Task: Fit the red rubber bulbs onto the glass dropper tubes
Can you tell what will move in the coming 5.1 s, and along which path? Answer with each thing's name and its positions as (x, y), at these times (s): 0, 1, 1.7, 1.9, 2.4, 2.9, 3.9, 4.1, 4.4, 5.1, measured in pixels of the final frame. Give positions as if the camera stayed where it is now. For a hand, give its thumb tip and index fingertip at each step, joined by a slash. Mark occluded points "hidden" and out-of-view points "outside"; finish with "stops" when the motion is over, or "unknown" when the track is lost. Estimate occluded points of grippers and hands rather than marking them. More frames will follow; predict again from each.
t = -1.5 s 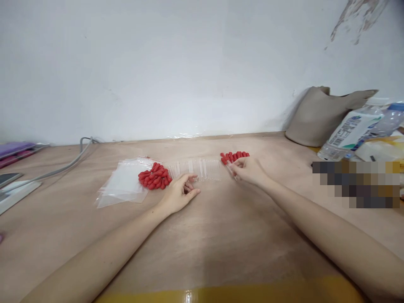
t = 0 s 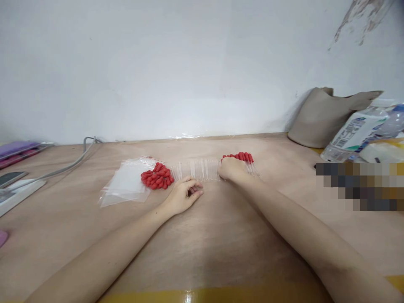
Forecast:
red rubber bulb: hidden hidden (194, 180) (193, 183) (195, 184) (195, 185) (196, 190) stops
clear glass dropper tube: hidden (211, 180) (214, 179) (211, 181) (208, 185) (207, 186) (210, 189) (210, 190) (209, 189) (213, 189)
left hand: (203, 191)/(204, 189) (166, 167)/(158, 165) (196, 181)/(194, 181) (199, 184)/(193, 183) (201, 188)/(201, 185) (201, 188)/(201, 190) (202, 193)/(203, 192) (204, 194)/(204, 193) (203, 193)/(204, 191) (202, 191)/(203, 197)
right hand: (222, 171)/(223, 170) (221, 183)/(213, 181) (221, 183)/(219, 182) (218, 185)/(215, 185) (215, 190)/(212, 190) (214, 190)/(210, 190) (217, 190)/(215, 191) (216, 191)/(213, 193) (214, 190)/(212, 191) (222, 189)/(221, 195)

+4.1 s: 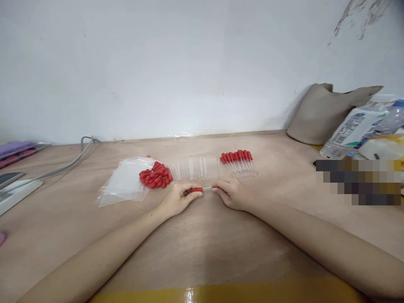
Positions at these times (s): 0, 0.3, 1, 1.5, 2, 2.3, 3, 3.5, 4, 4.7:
red rubber bulb: (196, 190) (196, 188) (198, 189) (196, 190) (236, 148) (235, 151) hidden hidden hidden hidden
clear glass dropper tube: (209, 189) (208, 187) (212, 188) (209, 189) (242, 155) (241, 159) hidden hidden hidden hidden
left hand: (202, 193)/(203, 192) (202, 191)/(203, 189) (201, 190)/(202, 195) (203, 193)/(203, 191) (200, 192)/(201, 184) (200, 193)/(201, 187) (201, 193)/(201, 188) (200, 193)/(201, 188) (174, 161)/(175, 162) (160, 165)/(159, 165)
right hand: (215, 189)/(212, 192) (213, 188)/(211, 190) (221, 188)/(220, 193) (215, 190)/(219, 194) (239, 157)/(244, 163) (237, 160)/(242, 167) (233, 166)/(235, 167) (220, 168)/(220, 170) (223, 180)/(216, 175) (221, 182)/(214, 180)

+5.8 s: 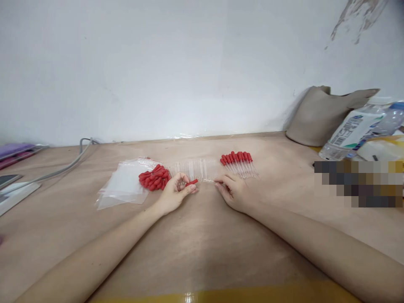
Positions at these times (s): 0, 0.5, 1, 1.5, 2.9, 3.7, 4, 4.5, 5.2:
red rubber bulb: (192, 183) (195, 186) (197, 193) (197, 190) (217, 158) (224, 162) hidden hidden hidden
clear glass dropper tube: (211, 181) (208, 187) (209, 192) (211, 188) (226, 167) (230, 169) hidden hidden hidden
clear glass dropper tube: hidden hidden hidden hidden hidden hidden hidden (219, 162) (212, 179)
left hand: (196, 185)/(188, 183) (200, 190)/(201, 187) (202, 195)/(205, 196) (202, 193)/(203, 191) (198, 192)/(197, 180) (199, 194)/(200, 191) (199, 195)/(200, 191) (163, 159)/(163, 159) (172, 155)/(171, 155)
right hand: (219, 185)/(214, 183) (215, 190)/(209, 189) (215, 191)/(212, 194) (220, 189)/(217, 191) (228, 171)/(228, 174) (234, 167)/(235, 168) (219, 168)/(219, 166) (227, 171)/(223, 165) (222, 182)/(215, 179)

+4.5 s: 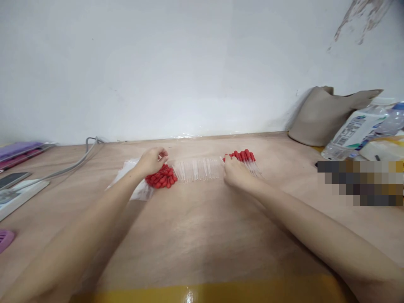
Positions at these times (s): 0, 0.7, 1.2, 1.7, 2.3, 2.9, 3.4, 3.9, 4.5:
red rubber bulb: hidden (163, 155) (199, 182) (199, 183) (200, 189) (200, 189) (201, 190) (200, 189) (223, 160)
clear glass dropper tube: (223, 161) (216, 177) (215, 182) (212, 183) (213, 189) (213, 189) (213, 190) (212, 189) (228, 166)
left hand: (168, 158)/(167, 158) (176, 154)/(175, 155) (203, 186)/(196, 186) (204, 187)/(203, 181) (207, 192)/(207, 193) (207, 192)/(208, 192) (207, 194)/(208, 190) (205, 191)/(208, 184) (201, 192)/(204, 176)
right hand: (230, 170)/(226, 165) (226, 180)/(219, 178) (223, 184)/(216, 182) (220, 187)/(211, 184) (221, 189)/(211, 188) (220, 189)/(217, 191) (216, 190)/(215, 192) (218, 191)/(217, 195) (227, 166)/(230, 170)

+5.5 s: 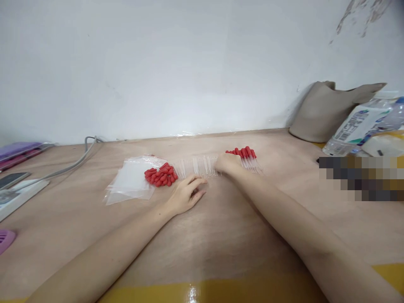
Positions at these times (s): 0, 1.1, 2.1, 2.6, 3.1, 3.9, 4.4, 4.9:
red rubber bulb: hidden (158, 160) (201, 184) (202, 189) (202, 190) (202, 192) (211, 174) (239, 149)
clear glass dropper tube: hidden (215, 179) (213, 180) (214, 188) (214, 189) (214, 190) (222, 178) (244, 157)
left hand: (204, 191)/(209, 185) (165, 158)/(163, 157) (207, 190)/(203, 184) (207, 191)/(208, 191) (208, 191)/(209, 191) (208, 195)/(209, 192) (204, 189)/(206, 175) (206, 191)/(200, 193)
right hand: (217, 167)/(219, 165) (224, 185)/(217, 181) (221, 184)/(216, 183) (220, 188)/(214, 189) (223, 187)/(215, 188) (218, 191)/(219, 195) (225, 178)/(226, 183) (243, 156)/(247, 163)

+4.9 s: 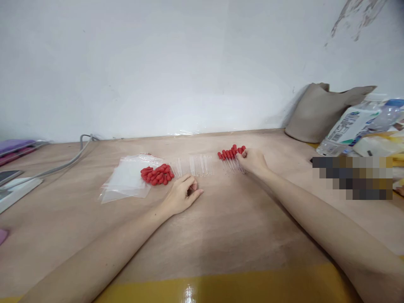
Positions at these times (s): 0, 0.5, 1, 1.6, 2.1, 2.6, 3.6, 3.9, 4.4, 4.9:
red rubber bulb: hidden hidden hidden hidden hidden (163, 166) (194, 177) (197, 190) (196, 182) (198, 186)
clear glass dropper tube: hidden hidden hidden (223, 167) (224, 166) (224, 167) (222, 168) (218, 173) (209, 181) (209, 186)
pile of red rubber bulbs: (157, 175) (157, 175) (157, 175) (162, 174) (171, 171) stops
left hand: (201, 190)/(195, 192) (201, 190)/(198, 191) (199, 187)/(197, 187) (166, 165)/(165, 166) (178, 163)/(180, 167) (176, 162)/(174, 161) (192, 181)/(194, 179) (201, 192)/(204, 186) (200, 183)/(200, 182) (201, 188)/(204, 188)
right hand: (239, 156)/(242, 162) (222, 160)/(224, 164) (214, 164)/(215, 162) (227, 171)/(228, 172) (229, 171)/(230, 172) (228, 171)/(229, 172) (227, 173)/(228, 174) (225, 175)/(223, 177) (218, 185)/(213, 184) (217, 186)/(212, 188)

